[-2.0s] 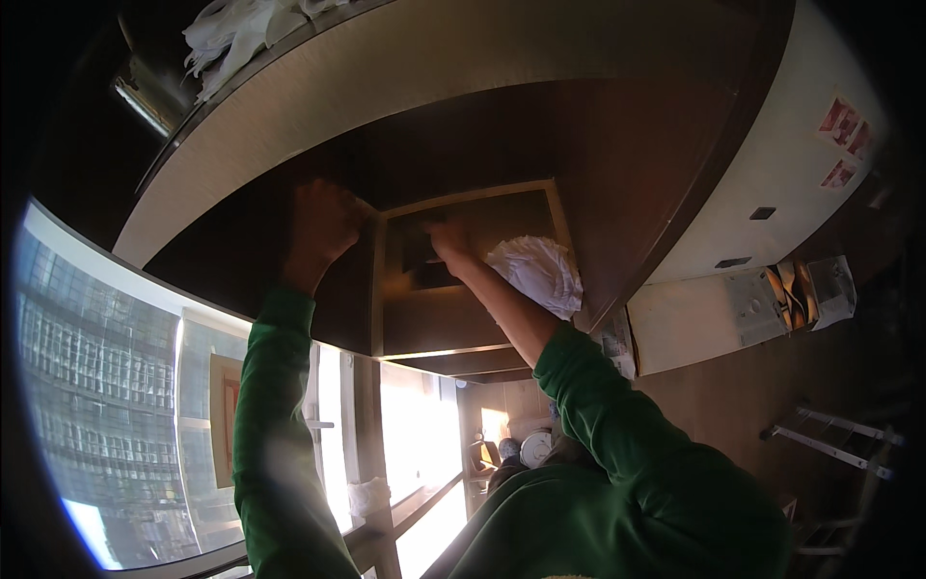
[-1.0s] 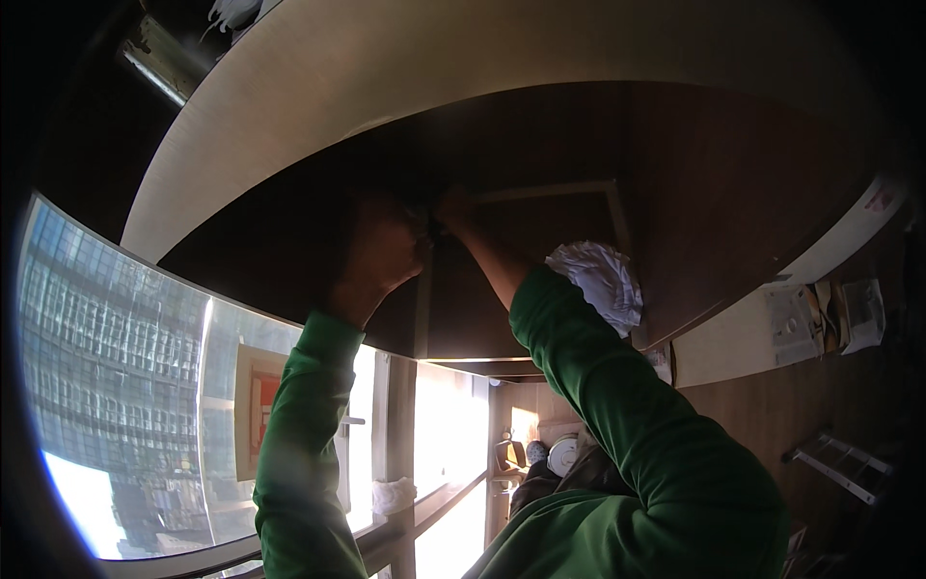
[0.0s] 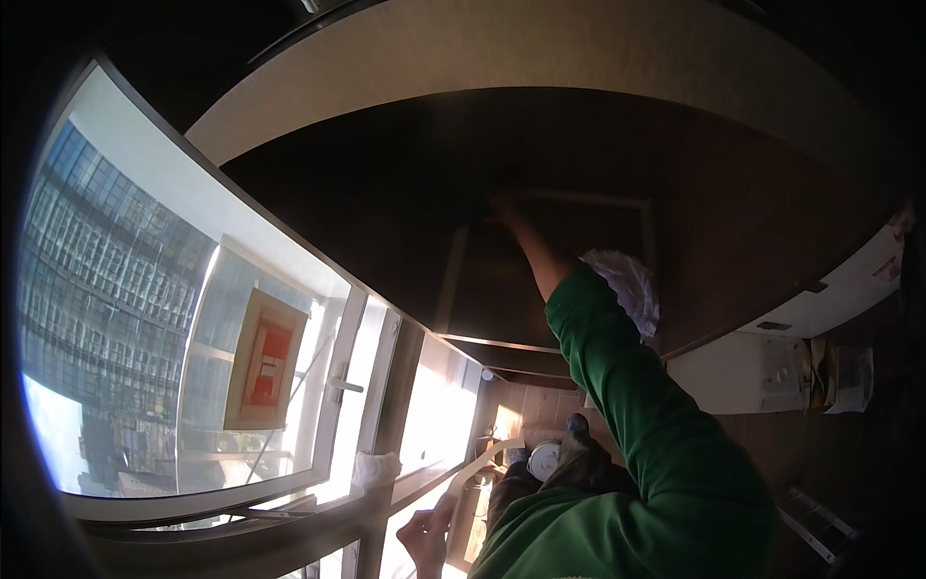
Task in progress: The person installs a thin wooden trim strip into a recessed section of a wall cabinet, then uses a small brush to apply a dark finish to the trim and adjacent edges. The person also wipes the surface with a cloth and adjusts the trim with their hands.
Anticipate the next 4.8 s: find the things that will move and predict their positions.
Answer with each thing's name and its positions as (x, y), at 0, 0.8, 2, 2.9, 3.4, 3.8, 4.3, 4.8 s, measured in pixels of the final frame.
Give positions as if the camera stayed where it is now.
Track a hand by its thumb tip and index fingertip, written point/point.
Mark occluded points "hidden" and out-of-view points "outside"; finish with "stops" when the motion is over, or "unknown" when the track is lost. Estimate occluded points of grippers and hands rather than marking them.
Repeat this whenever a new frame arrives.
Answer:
roll of masking tape: (449, 502) (448, 475) (544, 404) (551, 420) (554, 417) (554, 406) (547, 400) (547, 402)
dark flat scraper blade: hidden (613, 236) (604, 300) stops
left hand: (442, 509)/(441, 515) (447, 474)/(447, 482) (479, 407)/(500, 407) (510, 365)/(534, 370) (503, 347)/(506, 338) (517, 350)/(528, 354) (503, 338)/(512, 345) (529, 362)/(536, 369)
right hand: (477, 187)/(485, 181) (616, 219)/(626, 206) (554, 427)/(547, 413) (554, 448)/(546, 425) (549, 432)/(542, 415) (556, 437)/(546, 421) (549, 430)/(538, 414) (551, 442)/(544, 428)

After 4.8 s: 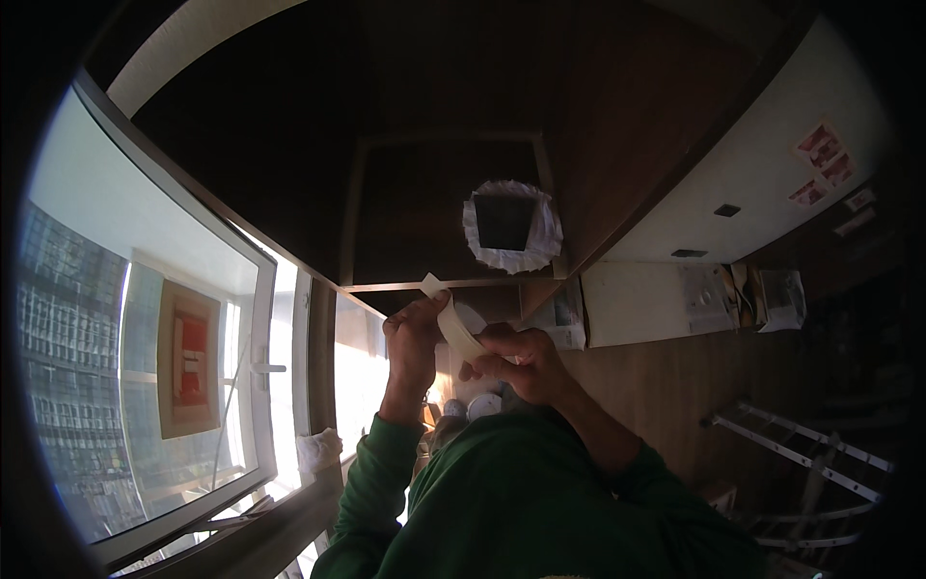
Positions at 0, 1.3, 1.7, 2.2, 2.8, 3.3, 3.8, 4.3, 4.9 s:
roll of masking tape: (462, 330) (420, 356) (428, 361) (393, 381) (391, 381) (398, 306) (394, 301) (391, 264) (415, 235)
dark flat scraper blade: (503, 221) (503, 221) (503, 221) (494, 220) (499, 219) (504, 226) (420, 234) (452, 227) (452, 227)
round crumpled white cloth: (512, 226) (512, 226) (512, 226) (506, 228) (500, 225) (500, 236) (408, 233) (409, 233) (416, 224)
left hand: (436, 295)/(446, 303) (413, 351)/(422, 339) (416, 352)/(418, 343) (390, 364)/(396, 359) (386, 364)/(392, 357) (382, 304)/(380, 298) (380, 304)/(381, 300) (373, 267)/(378, 271) (436, 262)/(394, 210)
right hand: (474, 367)/(464, 355) (467, 345)/(458, 322) (495, 205)/(508, 181) (491, 221)/(514, 190) (495, 213)/(530, 183) (518, 205)/(533, 193) (434, 218)/(448, 203) (443, 208)/(451, 197) (484, 230)/(488, 230)

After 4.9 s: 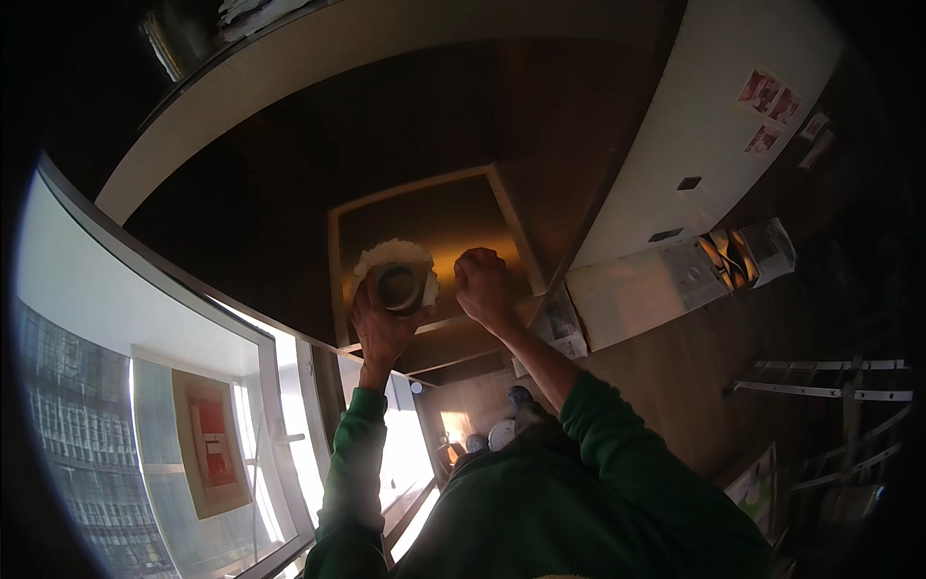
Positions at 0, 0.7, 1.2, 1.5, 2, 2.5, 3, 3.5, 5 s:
roll of masking tape: (396, 287) (423, 266) stops
round crumpled white cloth: (395, 276) (422, 263) stops
left hand: (422, 308)/(372, 268) (403, 274)/(374, 257) (389, 271)/(366, 262) (392, 267)/(371, 259) (390, 267)/(369, 260) (389, 264)/(367, 261) (340, 311)/(330, 312) (138, 235)/(139, 247) (521, 308)/(533, 294)
right hand: (459, 268)/(462, 266) (463, 267)/(465, 264) (595, 225)/(625, 206) (594, 120)/(617, 115) (560, 236)/(580, 232) (564, 257)/(574, 253) (558, 212)/(574, 217) (546, 214)/(565, 220) (574, 372)/(565, 324)

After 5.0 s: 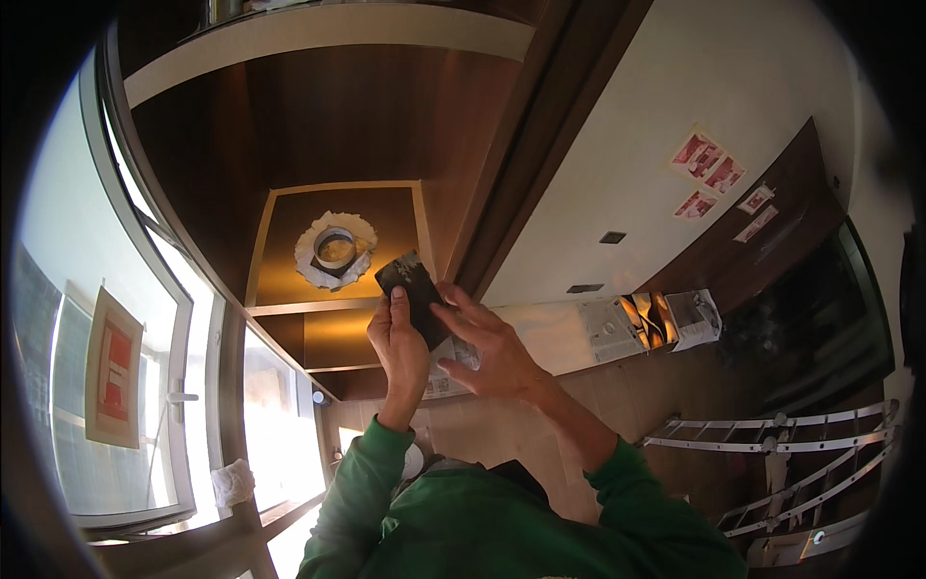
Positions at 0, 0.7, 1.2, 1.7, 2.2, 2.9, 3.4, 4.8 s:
folded dark sandpaper: (414, 297) (491, 173) (494, 176) (469, 277) (550, 112) (513, 113) (512, 109) (472, 292)
left hand: (400, 286)/(416, 280) (500, 202)/(481, 156) (508, 207)/(483, 159) (459, 308)/(463, 278) (530, 135)/(539, 107) (513, 157)/(510, 101) (500, 141)/(507, 85) (475, 310)/(471, 290)
right hand: (443, 357)/(436, 304) outside unknown

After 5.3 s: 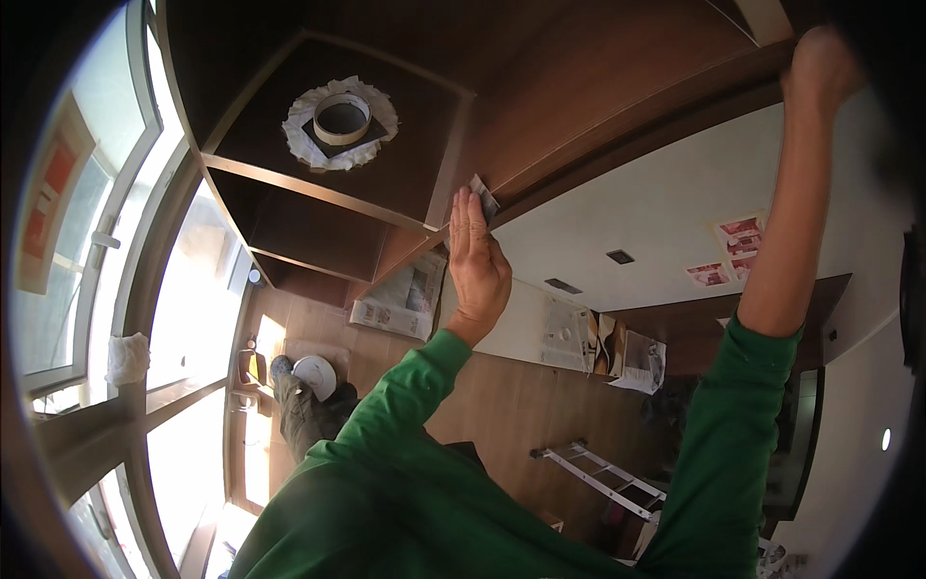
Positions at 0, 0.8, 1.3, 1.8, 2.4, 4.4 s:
folded dark sandpaper: (482, 200) (222, 400) (253, 321) (223, 167) hidden (158, 163)
left hand: (485, 232)/(482, 185) (213, 399)/(221, 385) (253, 333)/(259, 314) unknown

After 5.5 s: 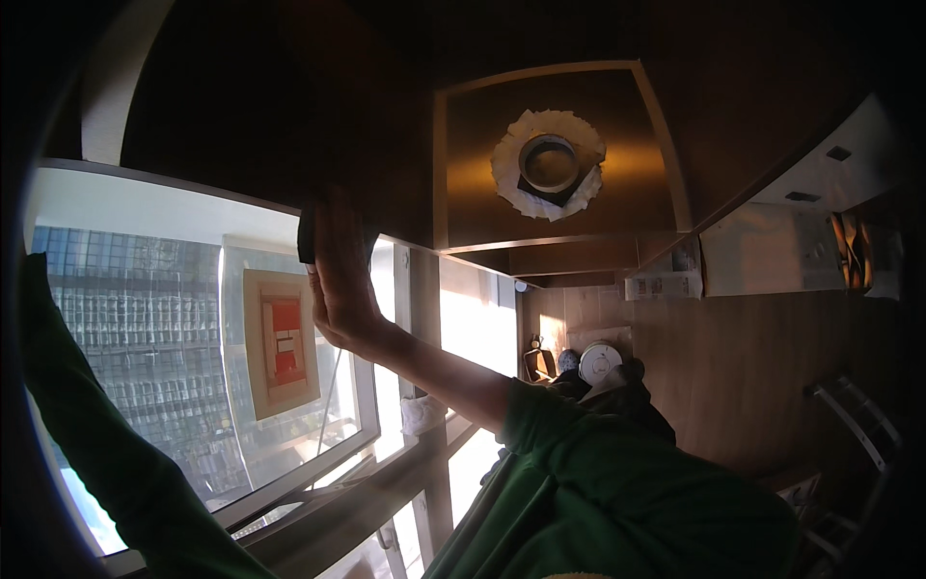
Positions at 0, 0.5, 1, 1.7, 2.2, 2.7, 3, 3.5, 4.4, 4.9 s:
folded dark sandpaper: (321, 236) (565, 322) (663, 358) (654, 372) (633, 363) (578, 195) (546, 155) stops
right hand: (324, 256)/(335, 200) (566, 324)/(561, 304) (676, 339)/(663, 334) (669, 353)/(655, 347) (649, 343)/(630, 333) (573, 172)/(576, 161) (553, 124)/(568, 102) (620, 204)/(638, 171) (741, 138)/(758, 105) unknown

